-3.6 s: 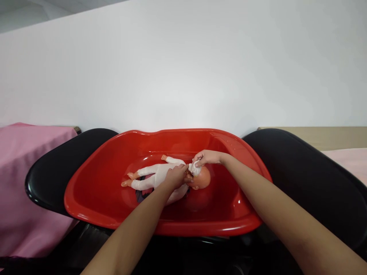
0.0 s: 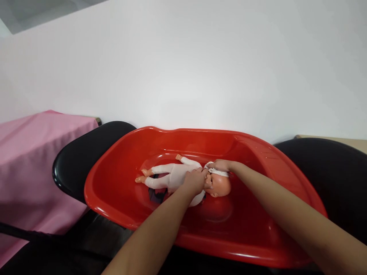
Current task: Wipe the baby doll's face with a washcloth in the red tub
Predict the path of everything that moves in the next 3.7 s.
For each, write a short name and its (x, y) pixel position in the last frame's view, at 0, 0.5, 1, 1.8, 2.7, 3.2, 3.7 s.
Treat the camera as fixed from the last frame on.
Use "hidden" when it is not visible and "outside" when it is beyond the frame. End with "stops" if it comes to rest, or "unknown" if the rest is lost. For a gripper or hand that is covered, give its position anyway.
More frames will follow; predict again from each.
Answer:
white patterned washcloth: (216, 170) (215, 170) (214, 170) (218, 171) (228, 180) (220, 182) (224, 185)

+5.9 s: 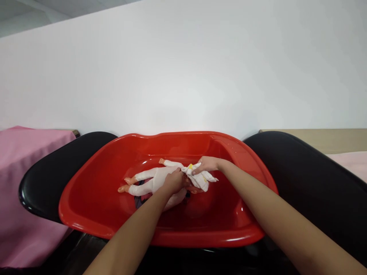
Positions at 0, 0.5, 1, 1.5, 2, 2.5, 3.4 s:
white patterned washcloth: (199, 177) (200, 168) (200, 160) (198, 157) (199, 155) (198, 156) (203, 157)

